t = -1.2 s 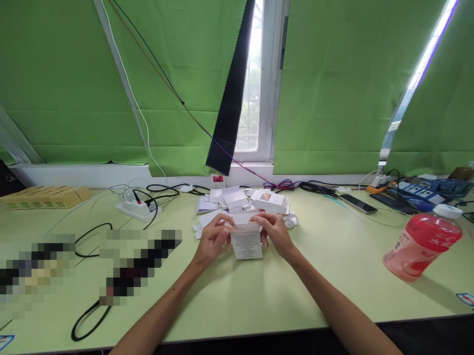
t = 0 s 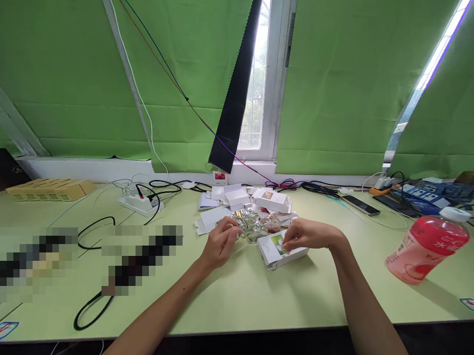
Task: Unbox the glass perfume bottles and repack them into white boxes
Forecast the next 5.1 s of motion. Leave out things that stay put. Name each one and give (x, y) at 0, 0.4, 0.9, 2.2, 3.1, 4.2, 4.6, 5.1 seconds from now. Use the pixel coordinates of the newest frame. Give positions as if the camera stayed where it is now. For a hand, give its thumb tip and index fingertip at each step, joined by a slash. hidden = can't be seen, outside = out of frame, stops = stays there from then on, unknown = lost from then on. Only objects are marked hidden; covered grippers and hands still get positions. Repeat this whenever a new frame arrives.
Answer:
white perfume box with green picture: (281, 249) (277, 246) (272, 245) (268, 248) stops
white perfume box with yellow flower picture: (271, 200) (271, 200) (271, 200) (266, 196) (255, 204) (249, 246) (246, 240) (245, 236)
left hand: (234, 231)/(244, 234) (235, 233)/(244, 236) (237, 234)/(245, 238) (245, 240)/(243, 253) (230, 221)/(222, 208) (233, 237)/(220, 212) (232, 233)/(220, 210) (232, 230)/(222, 209)
right hand: (284, 249)/(288, 255) (296, 259)/(285, 229) (292, 251)/(283, 225) (268, 205)/(270, 190) (253, 206)/(263, 192) (257, 255)/(241, 233) (252, 248)/(240, 231) (251, 243)/(240, 227)

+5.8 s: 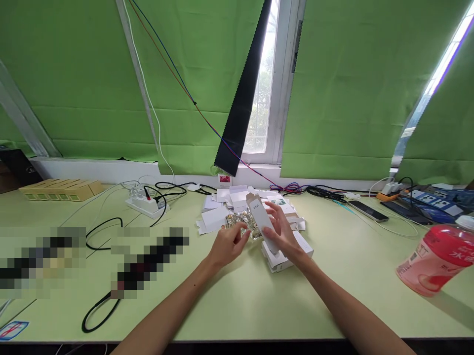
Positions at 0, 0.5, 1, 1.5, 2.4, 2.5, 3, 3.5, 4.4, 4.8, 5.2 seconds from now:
white perfume box with yellow flower picture: (262, 221) (262, 217) (259, 215) (261, 211) (257, 212) (257, 211) (255, 209) stops
left hand: (249, 232)/(247, 232) (264, 256)/(251, 255) (260, 244)/(250, 248) (252, 235)/(252, 228) (246, 229)/(253, 218) (249, 231)/(253, 217) (253, 235)/(253, 216) (251, 233)/(252, 215) (248, 226)/(248, 211) (248, 227)/(251, 214) (248, 228)/(252, 214)
right hand: (263, 228)/(265, 203) (256, 228)/(273, 203) (258, 226)/(271, 203) (263, 219)/(274, 201) (269, 217)/(264, 210) (269, 217)/(263, 210) (266, 218)/(259, 212) (263, 221)/(256, 212) (266, 228)/(257, 208) stops

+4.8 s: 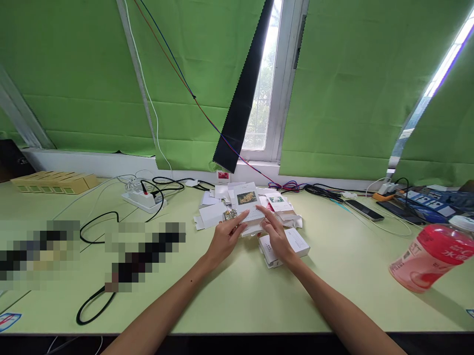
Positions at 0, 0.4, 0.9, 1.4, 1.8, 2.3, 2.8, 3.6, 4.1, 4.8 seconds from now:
left hand: (246, 224)/(248, 211) (245, 225)/(249, 210) (246, 222)/(248, 210) (253, 231)/(249, 209) (253, 229)/(249, 210) (251, 226)/(248, 209) (249, 223)/(247, 209) (246, 221)/(246, 210) (248, 224)/(247, 209) (247, 224)/(243, 204)
right hand: (264, 222)/(256, 206) (264, 221)/(256, 207) (262, 221)/(255, 208) (263, 221)/(255, 207) (262, 221)/(256, 208) (264, 220)/(255, 208) (260, 222)/(254, 208) (254, 225)/(253, 209) stops

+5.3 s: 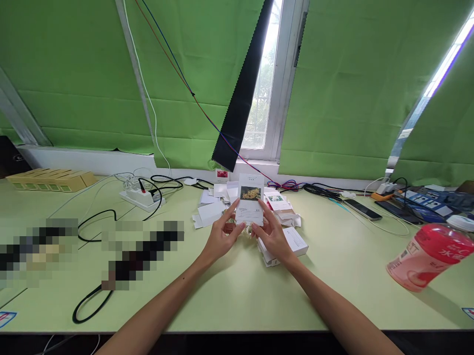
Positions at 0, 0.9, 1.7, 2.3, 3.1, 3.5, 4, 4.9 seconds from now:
left hand: (244, 223)/(238, 199) (244, 222)/(237, 198) (245, 222)/(242, 203) (247, 222)/(243, 207) (246, 222)/(244, 208) (245, 222)/(244, 209) (245, 221)/(245, 211) (237, 214)/(241, 205)
right hand: (252, 225)/(257, 200) (252, 224)/(255, 201) (252, 224)/(253, 203) (252, 223)/(252, 205) (252, 223)/(252, 206) (252, 223)/(251, 207) (252, 223)/(251, 208) (261, 216)/(253, 206)

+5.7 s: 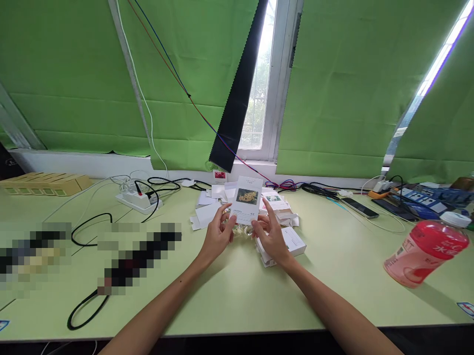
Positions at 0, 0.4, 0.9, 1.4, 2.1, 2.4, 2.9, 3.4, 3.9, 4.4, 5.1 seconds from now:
white perfume box with yellow flower picture: (246, 202) (256, 207) (263, 214) (264, 218) (251, 228) (246, 230) (243, 232) stops
left hand: (235, 215)/(233, 204) (245, 225)/(241, 211) (250, 233)/(248, 222) (252, 238)/(250, 232) (245, 238)/(246, 222) (245, 234)/(244, 215) (244, 233)/(240, 212) (224, 211)/(225, 203) (213, 217)/(200, 209) (214, 218)/(207, 213) (208, 217)/(205, 208)
right hand: (253, 220)/(262, 197) (256, 217)/(263, 200) (248, 227)/(265, 201) (246, 231)/(272, 201) (241, 237)/(259, 203) (248, 230)/(253, 209) (249, 227)/(250, 212) (245, 231)/(250, 211) (248, 227)/(251, 210) stops

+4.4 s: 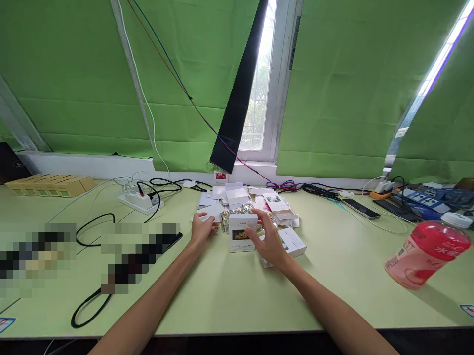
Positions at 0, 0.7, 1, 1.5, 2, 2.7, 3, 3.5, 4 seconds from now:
white cardboard insert with flaps: (210, 212) (210, 207) (209, 203) (212, 192) (222, 196) (229, 202) (230, 202) (229, 203) (234, 208)
left hand: (214, 218)/(207, 214) (208, 218)/(206, 209) (207, 212)/(202, 207) (211, 207)/(202, 204) (217, 206)/(203, 203) (225, 208)/(222, 211) (226, 209)/(222, 210) (218, 207)/(221, 206) (223, 210)/(226, 207)
right hand: (248, 227)/(250, 212) (248, 228)/(250, 213) (249, 227)/(250, 213) (247, 228)/(249, 214) (247, 229)/(247, 215) (246, 229)/(246, 216) (257, 219)/(252, 212) stops

